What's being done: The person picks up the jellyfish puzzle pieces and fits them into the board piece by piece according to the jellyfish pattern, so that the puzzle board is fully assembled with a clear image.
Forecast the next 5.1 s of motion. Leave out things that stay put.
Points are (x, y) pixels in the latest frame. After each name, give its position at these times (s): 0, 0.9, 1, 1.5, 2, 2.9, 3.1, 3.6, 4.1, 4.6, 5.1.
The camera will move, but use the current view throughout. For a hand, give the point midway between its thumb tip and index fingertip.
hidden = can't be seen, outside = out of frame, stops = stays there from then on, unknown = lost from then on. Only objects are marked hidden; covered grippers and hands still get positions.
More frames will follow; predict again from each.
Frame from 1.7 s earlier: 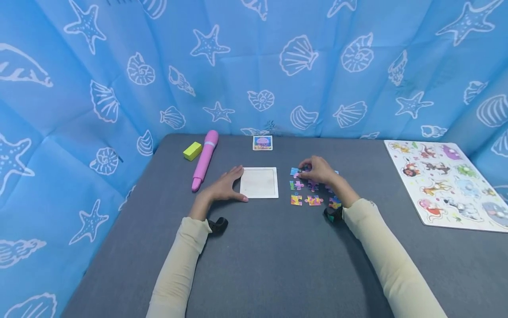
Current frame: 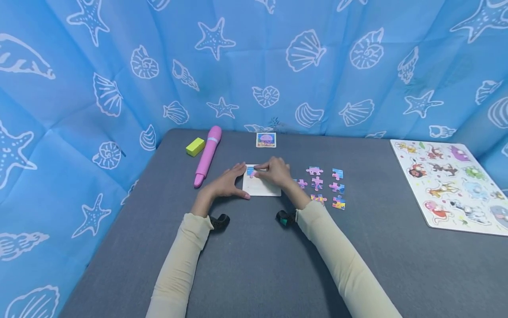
pink jellyfish-head edge puzzle piece: (315, 170) (315, 170) (315, 170) (315, 170) (314, 168) (264, 171) stops
right hand: (259, 170) (324, 167) (326, 169) (324, 170) (323, 169) (271, 171) (271, 171) (266, 170) (265, 172) (280, 161) (342, 165)

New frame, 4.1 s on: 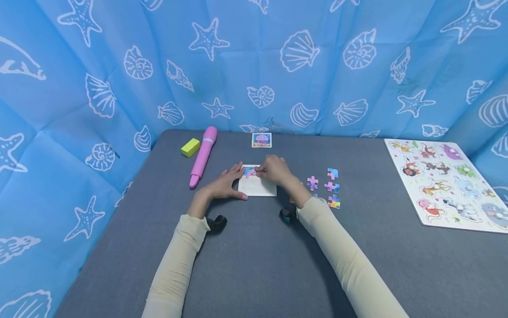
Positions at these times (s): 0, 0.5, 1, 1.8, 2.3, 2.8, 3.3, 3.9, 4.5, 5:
blue and pink corner puzzle piece: (333, 173) (333, 173) (333, 173) (334, 173) (325, 168) (278, 167) (270, 171) stops
right hand: (261, 172) (275, 161) (336, 164) (343, 173) (334, 169) (287, 167) (277, 171) (270, 171) (271, 172) (293, 173)

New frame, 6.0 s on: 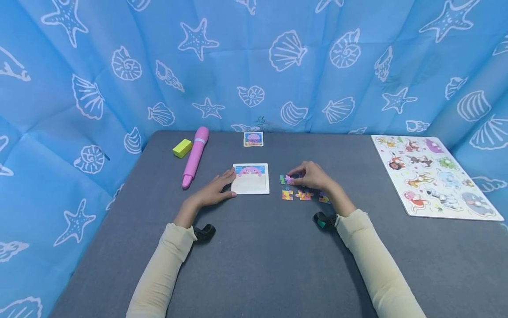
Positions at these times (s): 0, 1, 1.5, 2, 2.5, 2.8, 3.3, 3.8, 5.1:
green and pink edge puzzle piece: (287, 179) (242, 176) stops
pink jellyfish-face puzzle piece: (304, 179) (304, 179) (304, 179) (304, 179) (304, 179) (304, 179) (304, 179) (304, 180) (265, 174)
right hand: (294, 180) (249, 177) (247, 177) (248, 177) (249, 177) (249, 176) (287, 168) (311, 178) (274, 174)

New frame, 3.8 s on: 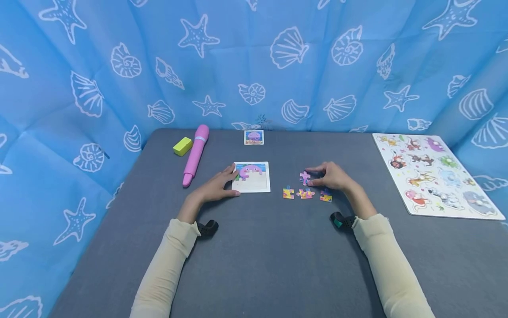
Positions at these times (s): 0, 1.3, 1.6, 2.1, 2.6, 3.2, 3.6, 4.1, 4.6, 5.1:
pink jellyfish-face puzzle piece: (305, 178) (266, 173) (254, 174) stops
right hand: (313, 177) (275, 173) (262, 174) (256, 174) (253, 177) (255, 174) (295, 167) (334, 178) (334, 181) (329, 178)

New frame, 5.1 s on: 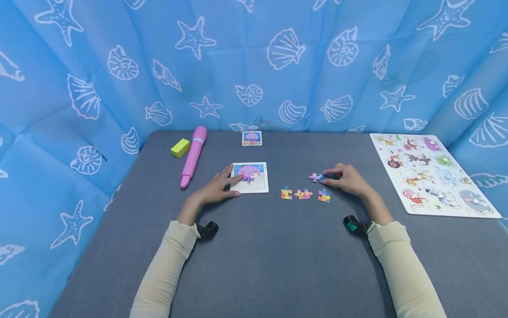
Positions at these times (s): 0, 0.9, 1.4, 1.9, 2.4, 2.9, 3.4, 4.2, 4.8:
purple and blue edge puzzle piece: (316, 178) (260, 176) stops
yellow-orange corner puzzle piece: (287, 193) (287, 193) (287, 193) (287, 193) (287, 193) (286, 193) (284, 191) (241, 183) (238, 185)
right hand: (327, 178) (267, 176) (263, 175) (263, 176) (274, 172) (292, 192) (293, 192) (250, 184) (243, 182)

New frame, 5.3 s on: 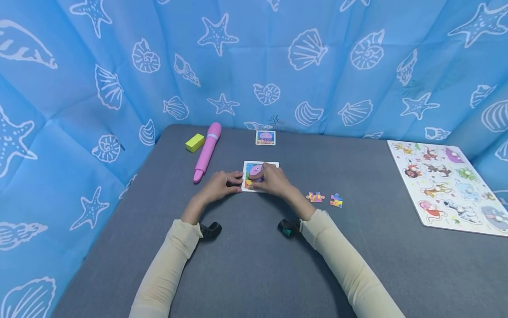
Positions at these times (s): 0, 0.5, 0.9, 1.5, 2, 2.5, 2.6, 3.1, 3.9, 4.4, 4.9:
orange and pink edge puzzle piece: (315, 197) (315, 197) (315, 197) (315, 197) (316, 197) (302, 188) (292, 185) (262, 184) stops
right hand: (254, 182) (255, 180) (273, 171) (323, 188) (325, 197) (311, 188) (302, 186) (272, 185) (265, 185) (266, 183) (295, 181)

